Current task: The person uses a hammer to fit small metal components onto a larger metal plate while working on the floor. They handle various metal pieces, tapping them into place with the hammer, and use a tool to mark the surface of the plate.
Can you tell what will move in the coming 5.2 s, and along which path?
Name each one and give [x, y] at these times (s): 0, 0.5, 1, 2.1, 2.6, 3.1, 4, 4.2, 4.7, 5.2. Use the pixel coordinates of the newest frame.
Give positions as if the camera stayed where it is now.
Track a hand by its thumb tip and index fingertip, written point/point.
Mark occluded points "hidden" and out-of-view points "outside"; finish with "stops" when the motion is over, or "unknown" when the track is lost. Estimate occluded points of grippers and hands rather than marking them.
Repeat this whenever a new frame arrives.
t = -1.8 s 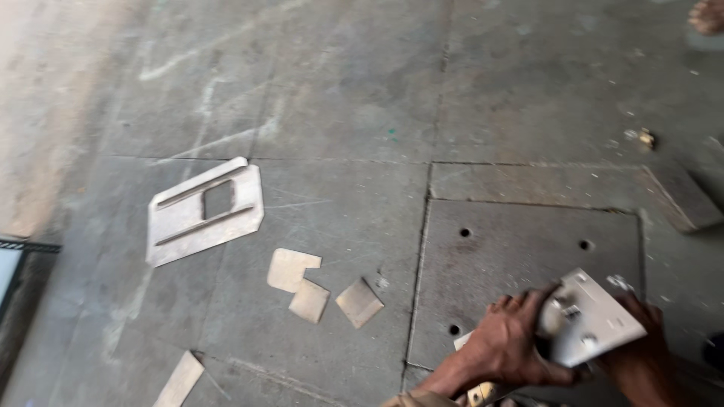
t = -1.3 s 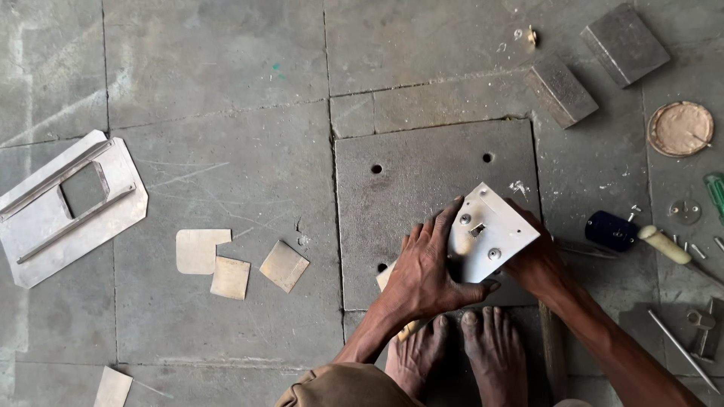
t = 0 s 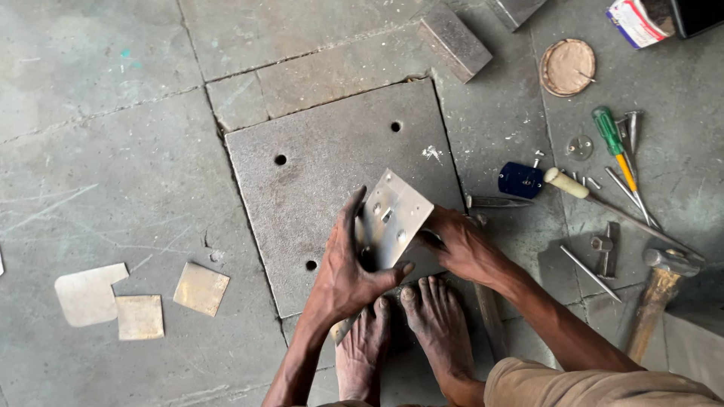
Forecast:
rectangular drilled metal plate: [382, 234] [334, 234] [324, 229] [325, 165] [364, 163] [355, 172] [356, 172] [368, 170] [369, 174] [371, 164]
T-handle tap wrench: hidden [482, 196] [585, 251] [451, 245] [387, 221] [411, 227] [393, 222] [404, 221] [393, 227] [405, 224]
left hand: [412, 274]/[361, 189] [323, 225]/[311, 206] [319, 219]/[314, 199] [277, 206]/[306, 204] [337, 211]/[325, 229] [351, 208]/[344, 197] [358, 220]/[355, 207] [366, 218]/[363, 206] [364, 214]/[365, 196] [364, 206]/[361, 182]
right hand: [421, 240]/[420, 220] [486, 208]/[493, 188] [545, 253]/[553, 237] [453, 258]/[443, 242] [380, 226]/[375, 215] [405, 232]/[400, 219] [401, 239]/[394, 205] [400, 242]/[397, 203] [418, 233]/[407, 220] [404, 239]/[402, 222]

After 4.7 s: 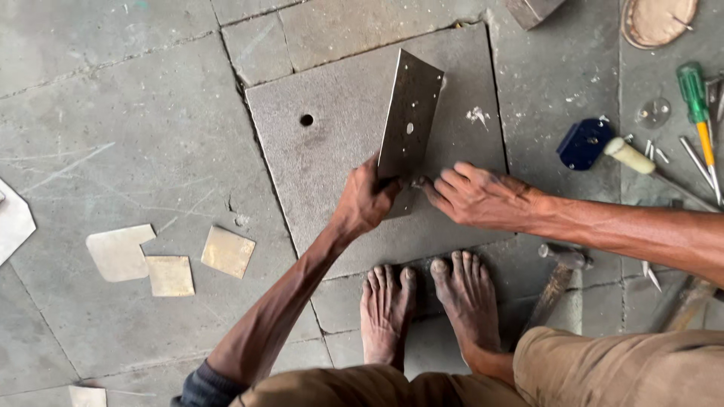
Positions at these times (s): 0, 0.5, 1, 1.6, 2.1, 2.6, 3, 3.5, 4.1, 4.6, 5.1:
rectangular drilled metal plate: [408, 127] [412, 115] [415, 119] [415, 112] [425, 93] [426, 100] [429, 96] [402, 153] [396, 180] [412, 164] [410, 139]
T-handle tap wrench: [428, 187] [442, 185] [425, 187] [445, 182] [426, 165] [446, 179] [431, 171] [481, 116] [474, 160] [505, 183] [485, 129]
left hand: [399, 173]/[402, 152] [400, 164]/[398, 135] [398, 172]/[400, 146] [397, 165]/[403, 150] [397, 148]/[395, 119] [400, 146]/[404, 112] [391, 151]/[395, 119] [352, 183]/[365, 140] [406, 216]/[398, 135] [430, 216]/[412, 131] [432, 200]/[378, 106]
right hand: [454, 195]/[444, 179] [440, 202]/[438, 182] [448, 195]/[429, 178] [442, 190]/[437, 177] [443, 181]/[431, 165] [444, 179]/[438, 156] [431, 193]/[424, 171] [492, 134]/[478, 125] [453, 180]/[436, 157] [506, 162]/[513, 172] [558, 84]/[520, 116]

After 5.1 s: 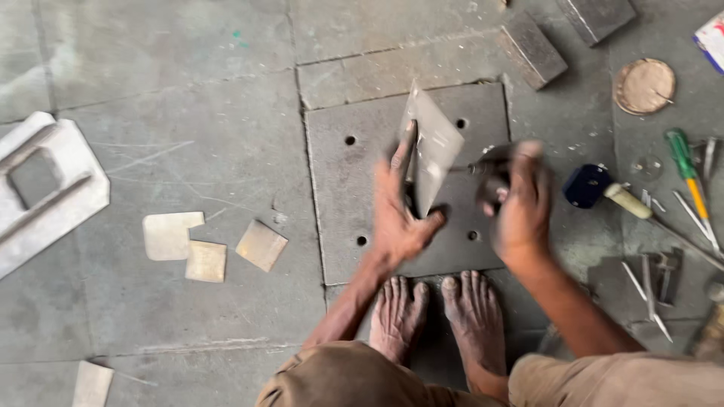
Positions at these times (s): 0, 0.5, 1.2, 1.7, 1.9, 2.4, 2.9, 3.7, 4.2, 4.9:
rectangular drilled metal plate: [429, 167] [421, 191] [426, 175] [435, 195] [422, 167] [380, 172] [352, 194] [384, 188] [420, 198] [424, 195]
T-handle tap wrench: [486, 167] [475, 170] [471, 195] [470, 192] [469, 191] [471, 175] [438, 185] [457, 183] [473, 198] [468, 202]
left hand: [443, 220]/[407, 140] [433, 212]/[439, 170] [428, 234]/[419, 151] [426, 247]/[446, 168] [416, 221]/[406, 142] [414, 216]/[403, 145] [400, 219]/[385, 164] [417, 221]/[400, 162] [437, 224]/[423, 173] [441, 228]/[417, 165]
right hand: [538, 136]/[513, 159] [513, 180]/[499, 157] [496, 158]/[478, 172] [465, 200]/[464, 224] [499, 186]/[471, 188] [497, 205]/[487, 188] [468, 199]/[455, 188] [502, 185]/[498, 184] [484, 204]/[485, 207] [479, 225]/[468, 206]

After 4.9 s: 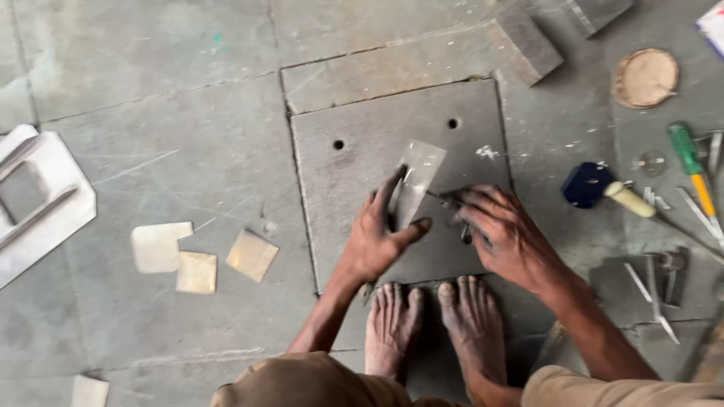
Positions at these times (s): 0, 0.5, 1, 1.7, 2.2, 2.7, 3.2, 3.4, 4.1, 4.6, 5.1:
rectangular drilled metal plate: [409, 194] [411, 205] [417, 210] [417, 210] [416, 209] [338, 196] [355, 169] stops
T-handle tap wrench: [452, 203] [451, 221] [453, 230] [460, 235] [457, 226] [659, 242] hidden hidden hidden hidden hidden
tarnished square metal piece: [251, 256] [251, 256] [251, 256] [251, 256] [251, 256] [251, 256] [251, 256] [251, 256] [231, 273] [252, 306] [252, 306]
pale square metal piece: [196, 272] [196, 272] [196, 272] [196, 272] [196, 272] [196, 272] [196, 272] [196, 272] [196, 272] [221, 303] [226, 346]
left hand: [423, 233]/[398, 165] [427, 247]/[407, 175] [423, 253]/[408, 177] [423, 255]/[397, 173] [425, 250]/[389, 173] [344, 239]/[405, 202] [342, 198]/[350, 146] [266, 226]/[247, 196] [259, 285]/[224, 253] [247, 298]/[230, 282] [144, 397]/outside
right hand: [465, 227]/[452, 208] [442, 233]/[454, 206] [447, 237]/[447, 213] [451, 243]/[447, 219] [450, 233]/[457, 210] [639, 272]/[661, 253] [565, 302]/[593, 288] [556, 236]/[571, 214] [437, 204]/[432, 178] unknown

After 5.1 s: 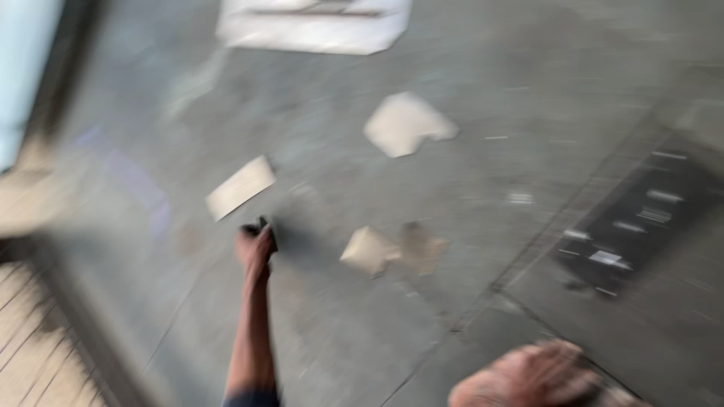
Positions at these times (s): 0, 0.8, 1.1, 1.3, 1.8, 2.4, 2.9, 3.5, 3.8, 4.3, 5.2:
small tapered metal piece: [260, 235] outside outside outside outside outside outside outside outside outside outside
left hand: [272, 221]/[262, 230] [642, 301]/[701, 295] [634, 304]/[684, 290] [646, 318]/[705, 299] [636, 311]/[687, 293] [647, 314]/[694, 293] [647, 314]/[691, 290] [659, 311]/[704, 289] [642, 302]/[718, 270] [650, 280]/[719, 257] [673, 289]/[677, 286]
right hand: [669, 303]/[687, 280] outside outside outside outside outside outside outside outside outside outside

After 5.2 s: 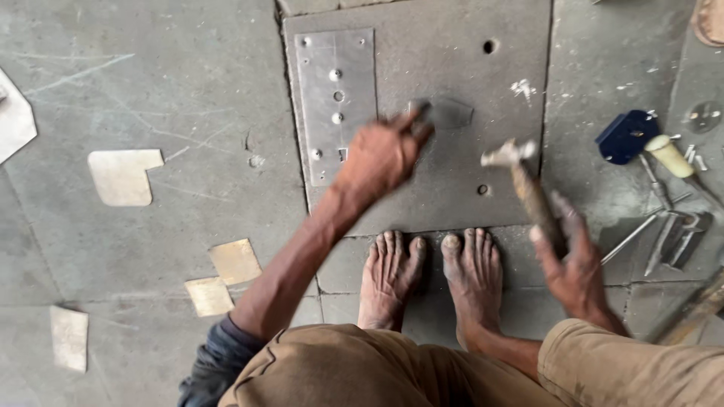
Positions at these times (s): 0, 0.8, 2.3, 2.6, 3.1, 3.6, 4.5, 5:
small wooden-handled ball-peen hammer: [533, 198] [477, 112] [483, 119] [497, 116] [500, 116] [514, 147] [519, 143] [515, 133]
small tapered metal piece: [442, 113] [434, 110] [433, 110] [439, 112] [436, 108] [429, 118] [424, 88] [442, 71]
left hand: [414, 137]/[421, 130] [425, 174]/[418, 179] [432, 166]/[427, 166] [433, 161]/[425, 158] [436, 160]/[431, 147] [438, 156]/[423, 157] [422, 161]/[418, 134] [412, 130]/[419, 85]
right hand: [537, 232]/[558, 197] [511, 146]/[494, 113] [520, 155]/[505, 122] [524, 151]/[513, 114] [535, 157]/[524, 123] [537, 183]/[531, 151] [533, 179]/[533, 147] [530, 166]/[529, 136]

